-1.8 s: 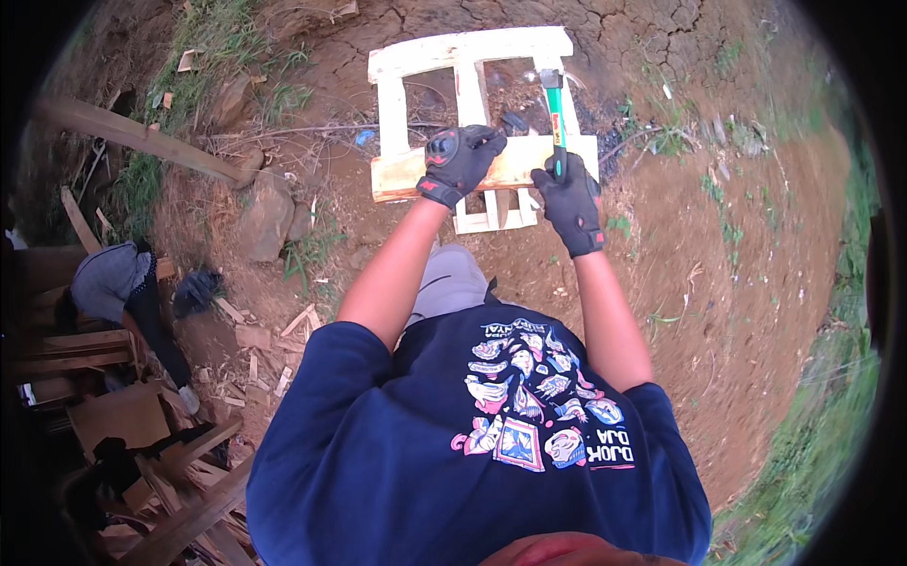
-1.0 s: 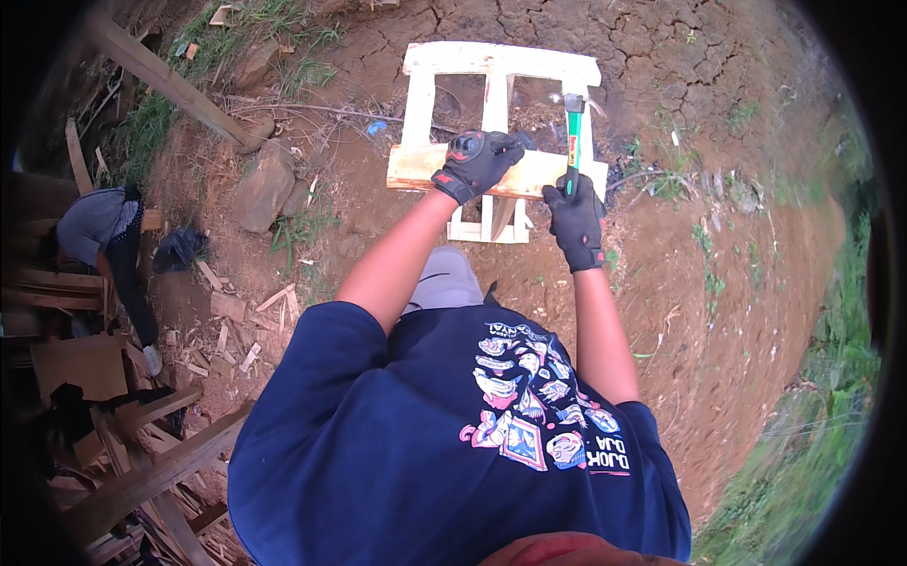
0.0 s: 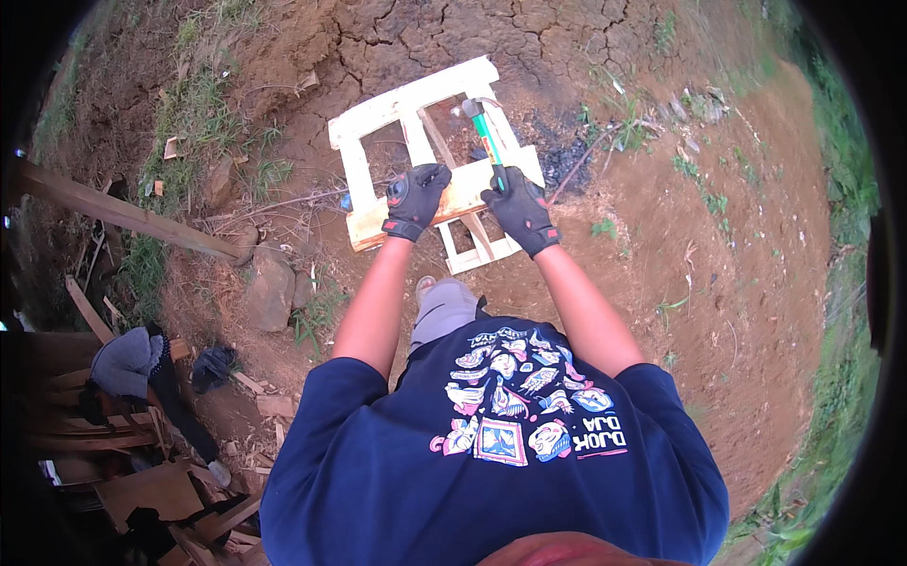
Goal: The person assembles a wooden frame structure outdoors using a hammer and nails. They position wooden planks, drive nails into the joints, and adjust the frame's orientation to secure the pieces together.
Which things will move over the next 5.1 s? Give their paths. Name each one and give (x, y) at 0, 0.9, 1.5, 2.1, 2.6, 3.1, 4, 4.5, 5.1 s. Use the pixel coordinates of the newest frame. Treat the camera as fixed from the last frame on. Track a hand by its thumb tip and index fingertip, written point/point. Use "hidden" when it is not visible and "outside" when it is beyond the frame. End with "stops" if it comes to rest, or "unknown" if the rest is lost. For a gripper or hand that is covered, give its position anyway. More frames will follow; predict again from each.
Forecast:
green-handled claw hammer: (488, 141) (490, 138) (489, 138) (490, 139) (490, 139) (490, 139) (487, 136) (477, 167) (480, 156)
right hand: (488, 195)/(499, 181) (489, 194)/(502, 183) (490, 194)/(502, 183) (491, 194)/(503, 184) (491, 195)/(502, 184) (491, 195)/(503, 184) (510, 175)/(513, 165) (514, 208)/(513, 190) (515, 205)/(512, 189)

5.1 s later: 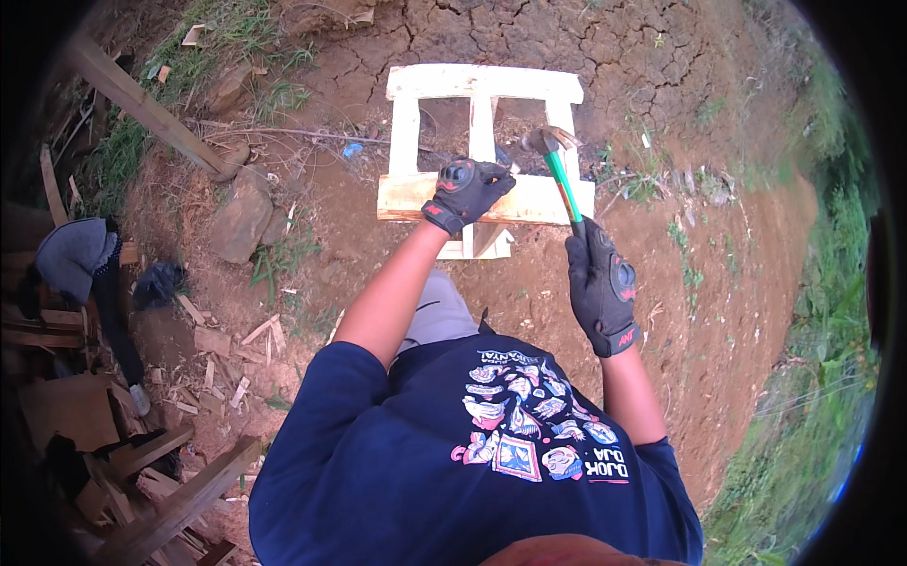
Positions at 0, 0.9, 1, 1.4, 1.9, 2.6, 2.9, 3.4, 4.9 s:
green-handled claw hammer: (561, 180) (563, 167) (561, 176) (558, 174) (548, 195) (599, 164) (628, 158) (601, 181) (538, 203)
left hand: (513, 184)/(503, 175) (472, 157)/(462, 168) stops
right hand: (577, 241)/(577, 224) (582, 235)/(584, 210) (576, 243)/(578, 217) (575, 245)/(578, 213) (574, 251)/(578, 223) (585, 239)/(596, 204) (601, 235)/(620, 202) (588, 243)/(603, 207) (554, 259)/(563, 230)

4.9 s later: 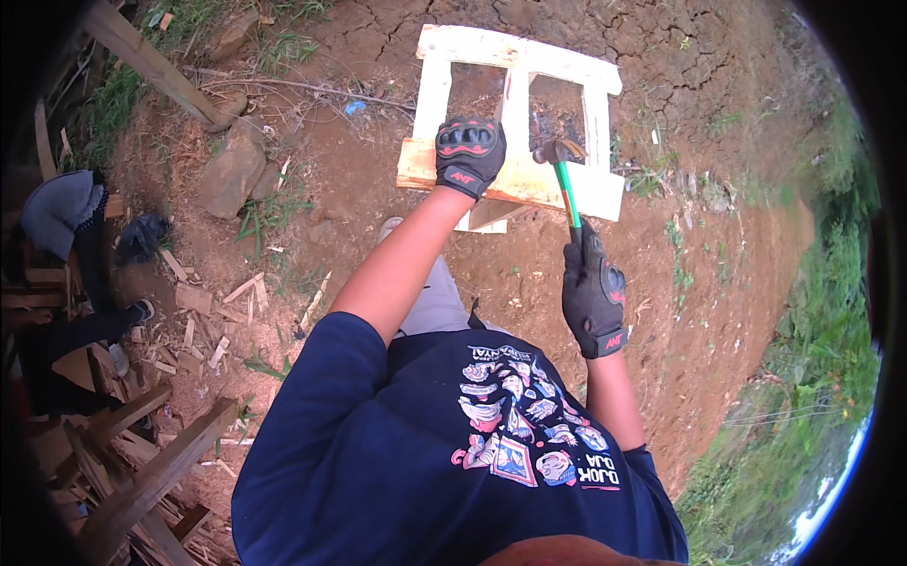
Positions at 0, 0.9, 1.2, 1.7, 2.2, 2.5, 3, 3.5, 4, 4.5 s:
green-handled claw hammer: (565, 188) (555, 197) (573, 292) (551, 338) (537, 366) (609, 307) (537, 132) (572, 153) (597, 173) (607, 194)
left hand: (497, 130)/(485, 140) (493, 125)/(478, 134) (454, 88)/(456, 107) (316, 126)/(329, 139) (342, 114)/(352, 124) (420, 123)/(449, 149) (501, 167)/(498, 181) (521, 182)/(515, 188) (568, 164)/(550, 205) (565, 155)/(557, 206)
right hand: (575, 249)/(587, 220) (564, 256)/(572, 234) (567, 332)/(573, 320) (527, 413)/(525, 420) (527, 378)/(523, 387) (579, 335)/(577, 337) (499, 197)/(518, 189) (521, 187)/(542, 194) (545, 202)/(559, 210) (554, 204)/(569, 213)

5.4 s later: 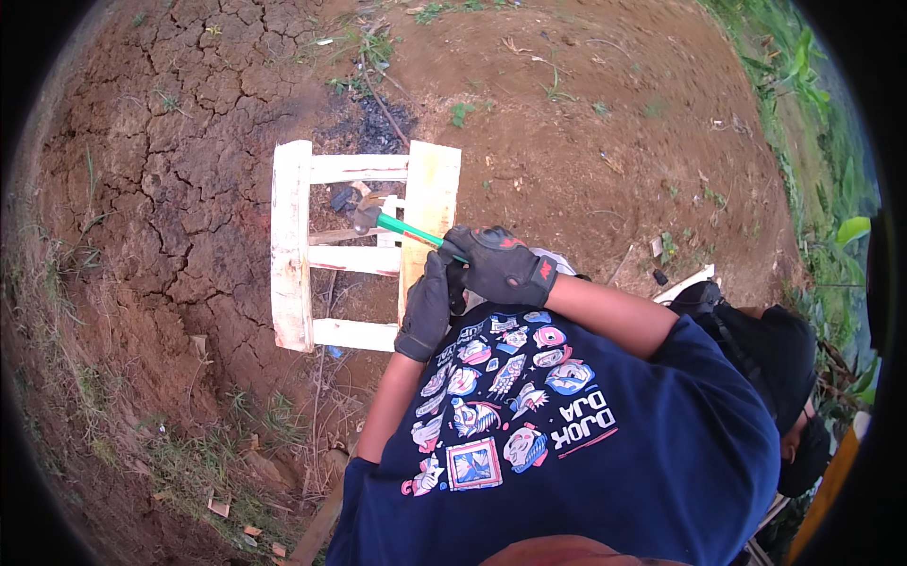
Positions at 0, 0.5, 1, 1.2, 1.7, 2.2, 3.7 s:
green-handled claw hammer: (408, 231) (426, 210) (387, 237) (370, 248) (329, 252) (357, 183) (355, 184)
small metal nail: hidden (440, 273) (422, 296) (410, 306) (382, 307) hidden hidden
left hand: (430, 255)/(465, 271) (455, 274)/(455, 261) (442, 296)/(442, 282) (432, 300)/(430, 288) (399, 290)/(393, 289) (265, 257)/(262, 263) (292, 239)/(287, 242)
right hand: (455, 271)/(452, 253) (467, 256)/(465, 237) (435, 277)/(432, 260) (424, 285)/(419, 268) (382, 274)/(379, 257) (390, 214)/(395, 206) (393, 216)/(397, 208)

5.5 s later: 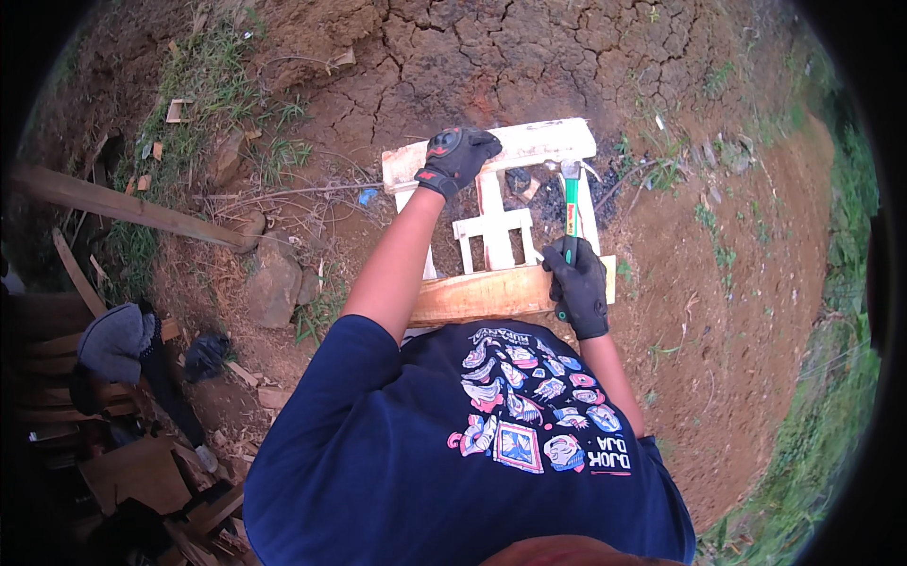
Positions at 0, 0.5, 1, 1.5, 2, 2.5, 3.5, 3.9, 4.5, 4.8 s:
green-handled claw hammer: hidden (573, 208) (573, 208) (573, 208) (545, 154) (531, 164) (549, 154) (549, 149) (551, 136) (530, 156)
left hand: (498, 150)/(492, 142) (498, 151)/(494, 144) (500, 150)/(494, 143) (500, 150)/(495, 143) (504, 153)/(499, 147) (506, 157)/(499, 153) (487, 127)/(488, 123) (466, 118)/(462, 127) stops

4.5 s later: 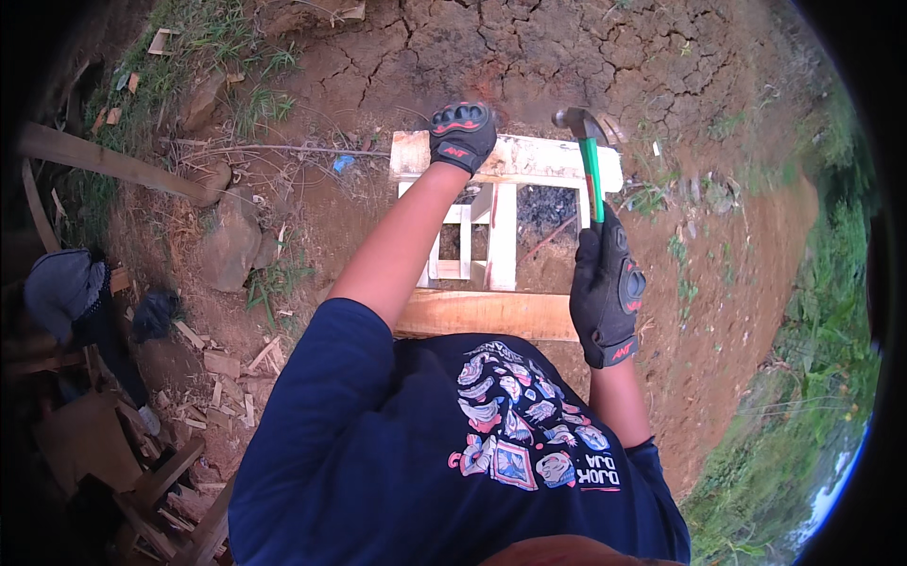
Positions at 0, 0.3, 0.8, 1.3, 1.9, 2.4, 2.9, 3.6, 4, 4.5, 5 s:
green-handled claw hammer: (592, 173) (559, 184) (601, 175) (615, 187) (557, 187) (605, 193) (561, 214) (546, 228) (569, 224) (555, 225) (557, 215)
left hand: (487, 113)/(478, 121) (488, 113)/(480, 119) (485, 111)/(478, 118) (485, 113)/(479, 120) (487, 114)/(481, 119) (492, 126)/(535, 153) (524, 210)/(555, 247) (504, 228)/(548, 255) (525, 280)/(532, 259) (521, 291)/(525, 274) (528, 281)/(532, 272)
right hand: (590, 241)/(600, 207) (575, 242)/(582, 216) (586, 240)/(598, 211) (582, 241)/(599, 213) (569, 240)/(576, 216) (561, 243)/(575, 237) (533, 273)/(550, 250) (528, 287)/(544, 267) (552, 280)/(561, 269) (542, 280)/(551, 268) (543, 274)/(550, 262)

